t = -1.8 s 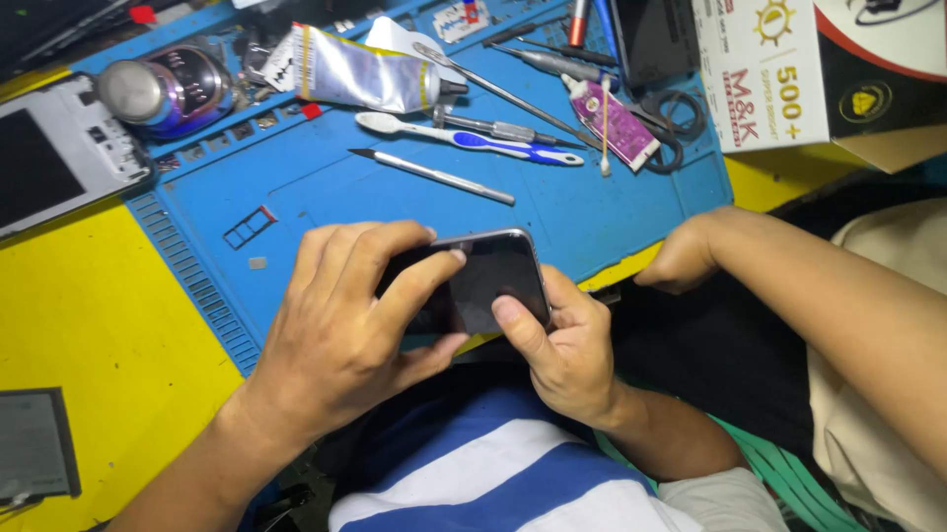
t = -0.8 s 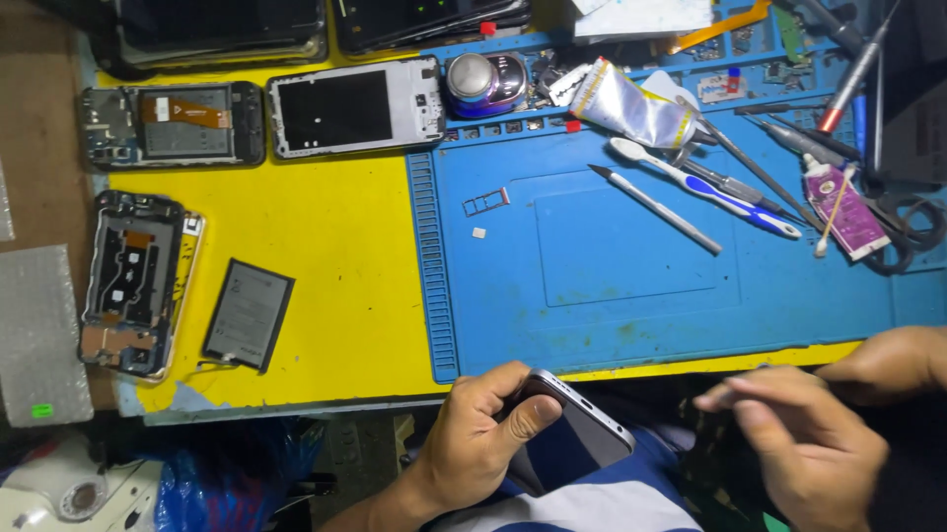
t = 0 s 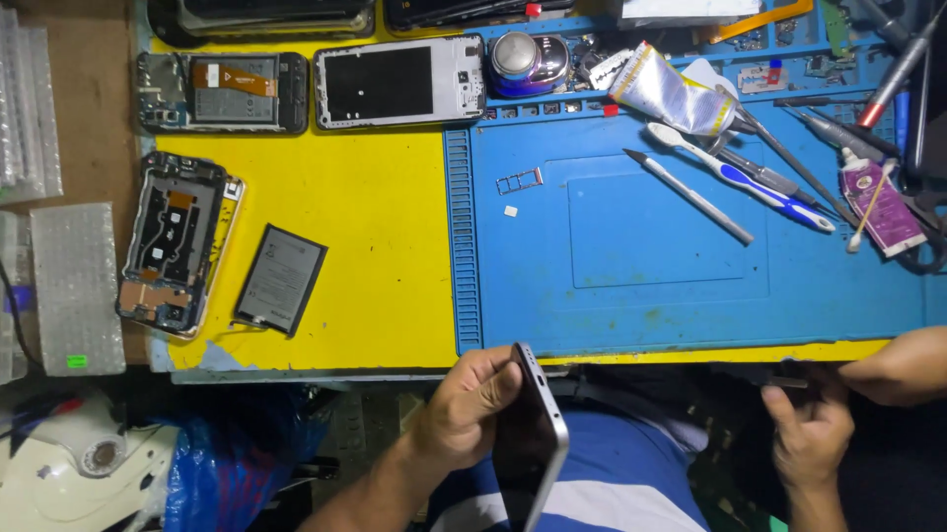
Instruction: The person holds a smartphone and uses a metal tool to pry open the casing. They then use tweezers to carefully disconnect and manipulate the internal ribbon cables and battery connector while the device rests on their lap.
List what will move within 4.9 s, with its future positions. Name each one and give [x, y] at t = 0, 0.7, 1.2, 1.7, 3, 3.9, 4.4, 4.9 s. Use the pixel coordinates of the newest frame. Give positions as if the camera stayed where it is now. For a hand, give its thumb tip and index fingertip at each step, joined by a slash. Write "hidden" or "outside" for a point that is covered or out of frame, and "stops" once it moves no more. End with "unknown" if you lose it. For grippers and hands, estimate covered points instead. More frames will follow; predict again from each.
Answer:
black smartphone with silver frame: [530, 436] [533, 431] [555, 431] [586, 427] [624, 445] [589, 471] [569, 490] [569, 488]
left hand: [516, 371]/[532, 391] [524, 374]/[536, 394] [548, 398]/[558, 407] [581, 408]/[578, 411] [628, 430]/[616, 432] [609, 454]/[598, 459] [591, 480]/[555, 481] [590, 479]/[539, 474]
right hand: [772, 387]/[804, 360] [792, 381]/[792, 355] [787, 377]/[788, 353] [782, 376]/[788, 369] [779, 394]/[769, 393] [708, 450]/[711, 458] [622, 489]/[628, 493] [615, 490]/[626, 490]

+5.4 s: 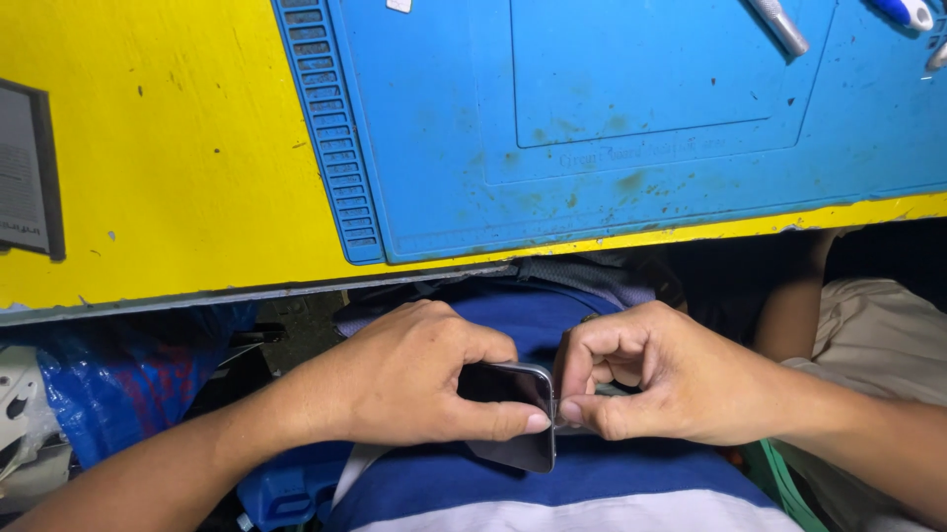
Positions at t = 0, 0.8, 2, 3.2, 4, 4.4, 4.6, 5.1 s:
black smartphone with silver frame: [511, 414] [490, 439] [452, 361] [542, 345] [534, 347] [552, 347] [561, 379] [531, 390]
left hand: [542, 424]/[470, 401] [498, 430]/[475, 409] [409, 287]/[450, 306] [563, 345]/[536, 320] [561, 363]/[539, 329] [585, 391]/[550, 347] [599, 432]/[575, 396] [554, 452]/[494, 378]
right hand: [563, 418]/[580, 421] [526, 417]/[514, 416] [802, 355]/[785, 366] [782, 214]/[769, 225] [758, 233]/[743, 240] [722, 222]/[723, 220] [672, 329]/[667, 336] [599, 442]/[613, 443]

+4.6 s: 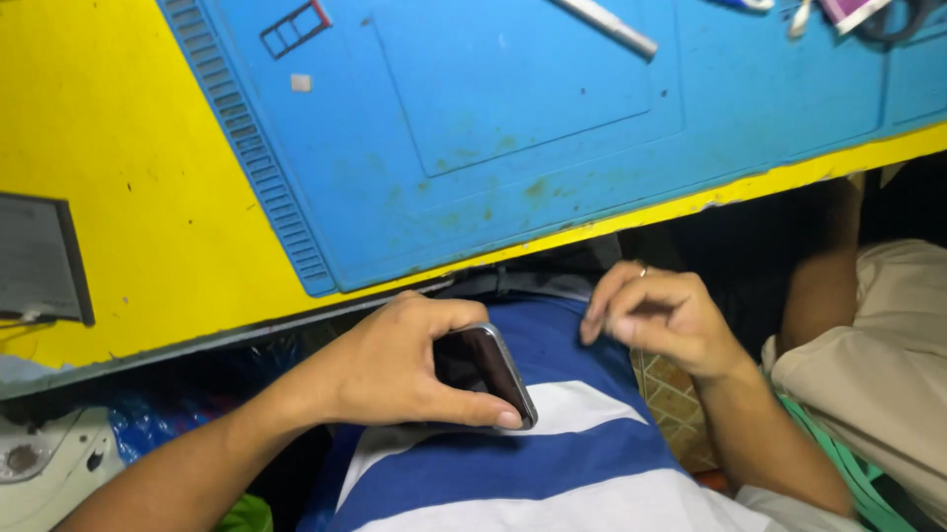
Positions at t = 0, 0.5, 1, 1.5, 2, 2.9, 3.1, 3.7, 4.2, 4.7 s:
black smartphone with silver frame: [482, 377] [473, 392] [470, 390] [464, 394] [470, 395] [423, 333] [442, 335] [160, 202] [409, 306] [521, 350]
left hand: [516, 421]/[500, 391] [495, 447]/[441, 385] [498, 441]/[451, 389] [488, 421]/[459, 398] [492, 451]/[473, 405] [444, 373]/[449, 368] [436, 328]/[444, 321] [236, 154]/[226, 125] [389, 229]/[402, 209] [498, 262]/[499, 253]
right hand: [610, 322]/[610, 329] [524, 432]/[540, 432] [512, 427]/[528, 430] [519, 431]/[526, 435] [519, 439]/[501, 428] [508, 388]/[528, 348] [531, 344]/[569, 336] [589, 344]/[589, 338] [705, 230]/[746, 185] [707, 188]/[723, 159]

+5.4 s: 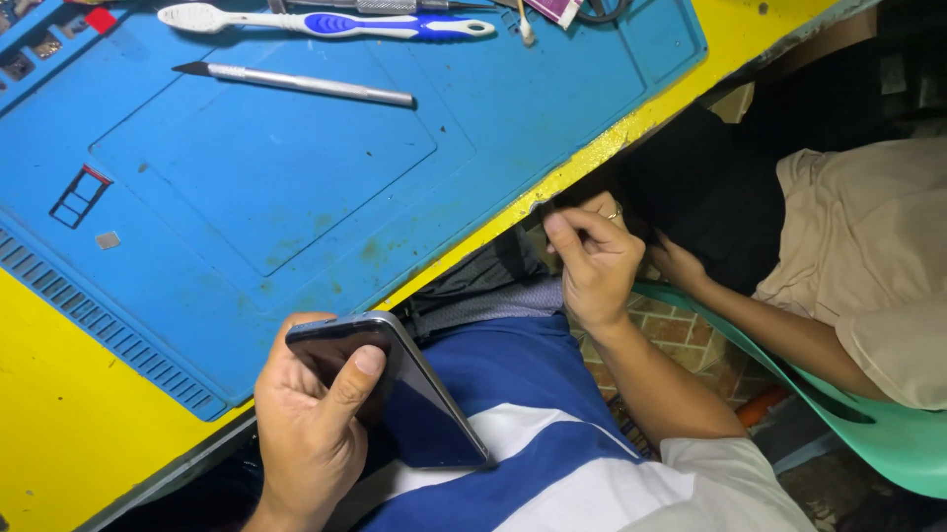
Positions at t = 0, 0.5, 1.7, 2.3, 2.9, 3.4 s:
black smartphone with silver frame: [392, 392] [408, 408] [356, 423] [364, 448] [362, 474] [321, 404]
left hand: [370, 349]/[346, 331] [390, 349]/[382, 330] [394, 387]/[365, 359] [369, 388]/[373, 367] [357, 411]/[396, 385] [282, 349]/[300, 317]
right hand: [547, 216]/[546, 223] [545, 201]/[545, 198] [408, 394]/[411, 389] [391, 392]/[394, 391] [374, 374]/[362, 347] [559, 231]/[579, 221]

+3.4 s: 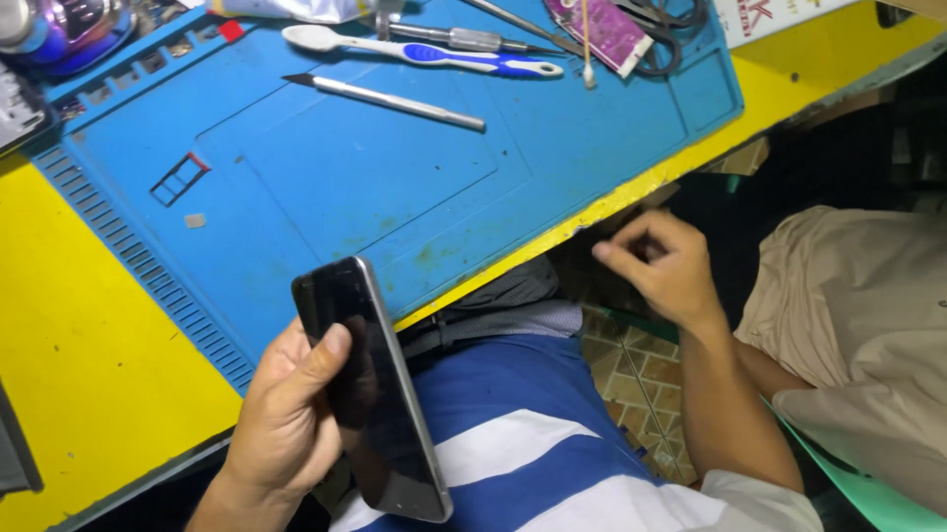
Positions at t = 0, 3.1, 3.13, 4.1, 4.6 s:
black smartphone with silver frame: [371, 390] hidden hidden [70, 357] [70, 357]
opened phone with exposed battery and attached screen: hidden outside outside [652, 265] [394, 264]
left hand: [344, 334]/[358, 308] [934, 43]/outside [935, 39]/outside [574, 354]/[587, 244] [352, 357]/[298, 261]

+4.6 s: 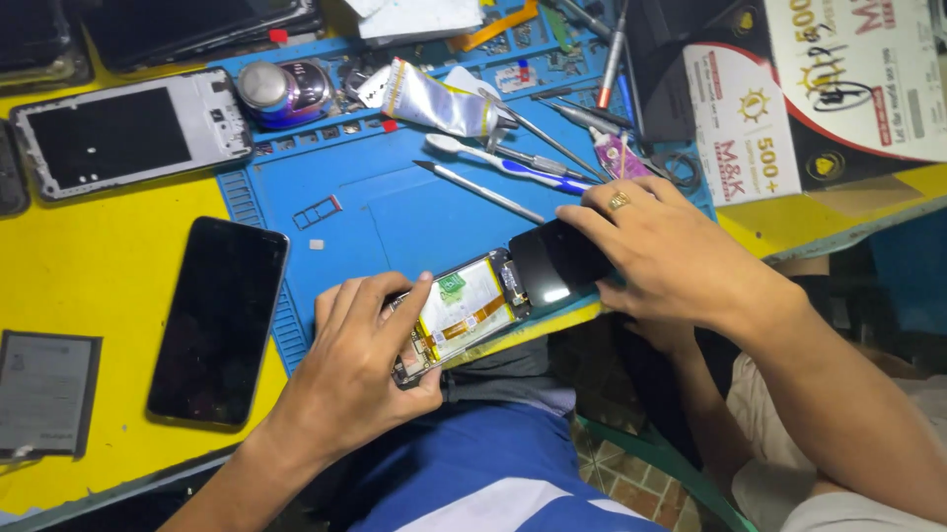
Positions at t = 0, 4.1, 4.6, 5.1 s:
opened phone with exposed battery and attached screen: [481, 303] [463, 305] [451, 306] [450, 305]
left hand: [430, 372]/[427, 281] [423, 360]/[404, 324] [419, 359]/[392, 328] [417, 359]/[391, 327]
right hand: [602, 292]/[565, 215] [602, 430]/[593, 379] [483, 396]/[488, 397] [483, 405]/[486, 403]

